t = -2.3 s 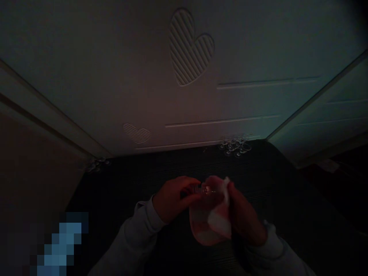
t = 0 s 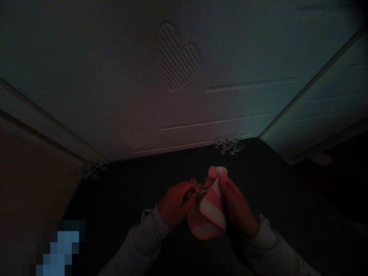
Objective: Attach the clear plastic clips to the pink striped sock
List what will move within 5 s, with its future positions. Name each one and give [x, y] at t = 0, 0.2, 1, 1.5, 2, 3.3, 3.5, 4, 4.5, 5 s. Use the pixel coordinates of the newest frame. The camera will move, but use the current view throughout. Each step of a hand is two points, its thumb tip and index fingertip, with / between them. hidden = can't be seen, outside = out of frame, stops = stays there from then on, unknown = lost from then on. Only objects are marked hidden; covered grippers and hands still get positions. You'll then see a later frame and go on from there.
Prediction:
pink and white striped cloth: [209, 207] [209, 208] [209, 213] [220, 225] [215, 205] [218, 212] [218, 214] [216, 202] [209, 205] [209, 211]
small clear stemmed glass: [199, 186] [197, 186] [194, 185] [195, 155] [212, 145] hidden hidden hidden hidden hidden
small clear stemmed glass: hidden hidden hidden hidden hidden [87, 176] [86, 177] [89, 172] [199, 190] [198, 196]
left hand: [196, 195]/[201, 193] [196, 193]/[202, 192] [188, 186]/[190, 184] [196, 162]/[194, 157] [213, 152]/[214, 147] [97, 173]/[82, 177] [86, 173]/[81, 175] [97, 169]/[88, 169] [203, 196]/[205, 184] [203, 204]/[201, 192]
right hand: [220, 177]/[211, 178] [217, 181]/[204, 181] [208, 186]/[205, 191] [207, 197]/[205, 200] [213, 190]/[211, 194] [211, 194]/[209, 199] [211, 193]/[209, 198] [228, 171]/[220, 171] [221, 177]/[205, 174] [211, 187]/[205, 187]

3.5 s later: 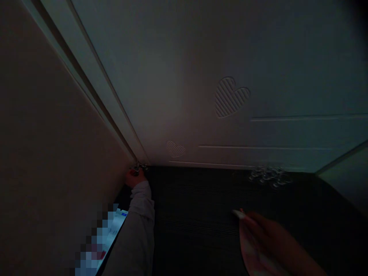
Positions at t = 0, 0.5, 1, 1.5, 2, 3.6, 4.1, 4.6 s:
pink and white striped cloth: [253, 248] [252, 232] [244, 231] [244, 237] [242, 241] [242, 237] hidden hidden
small clear stemmed glass: [135, 170] [141, 168] [234, 211] [233, 216] [232, 215] [226, 208] [236, 205] [242, 218]
left hand: [136, 168]/[132, 168] [146, 166]/[140, 165] [238, 219]/[241, 207] [239, 227]/[237, 214] [234, 223]/[231, 210] [225, 211]/[225, 204] [230, 205]/[231, 208] [245, 230]/[239, 216]
right hand: [246, 221]/[241, 225] [271, 202]/[259, 199] [261, 205]/[240, 197] [249, 211]/[240, 210] [241, 221]/[236, 213] [248, 214]/[237, 214] unknown

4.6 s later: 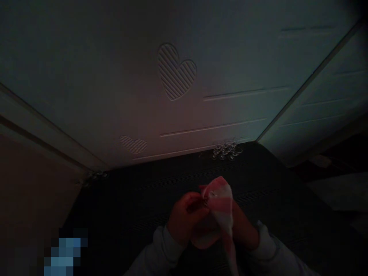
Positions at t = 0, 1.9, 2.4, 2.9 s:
pink and white striped cloth: hidden [209, 222] [204, 230] hidden
small clear stemmed glass: [207, 199] hidden [218, 171] [250, 148]

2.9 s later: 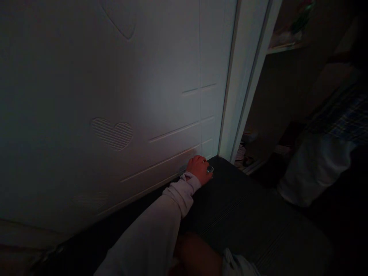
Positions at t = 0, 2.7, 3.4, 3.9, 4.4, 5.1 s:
pink and white striped cloth: hidden [173, 253] [182, 261] [183, 257] [175, 266] outside
small clear stemmed glass: hidden [166, 242] [167, 256] [170, 268] [164, 243] hidden
left hand: [211, 173]/[209, 167] [164, 250]/[168, 244] [168, 265]/[173, 257] outside/[177, 271] [157, 255]/[158, 237] [155, 250]/[161, 240]

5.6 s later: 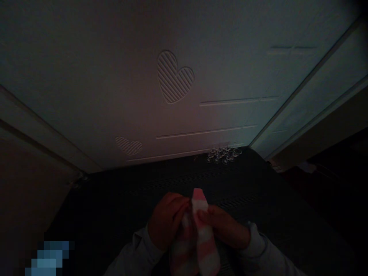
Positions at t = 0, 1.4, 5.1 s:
pink and white striped cloth: [197, 236] [202, 231] [188, 224]
left hand: [185, 204]/[191, 203] [188, 218]/[187, 206] unknown
right hand: [200, 213]/[193, 220] [208, 213]/[201, 207] [188, 219]/[189, 224]

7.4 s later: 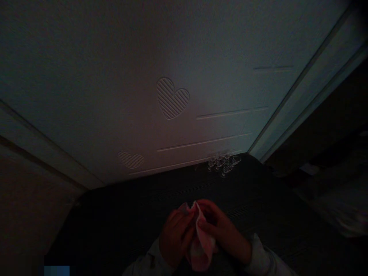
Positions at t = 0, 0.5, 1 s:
left hand: [192, 226]/[198, 213] [196, 228]/[194, 219] [188, 217]/[186, 209]
right hand: [199, 223]/[195, 207] [205, 206]/[204, 213] [200, 218]/[193, 211]

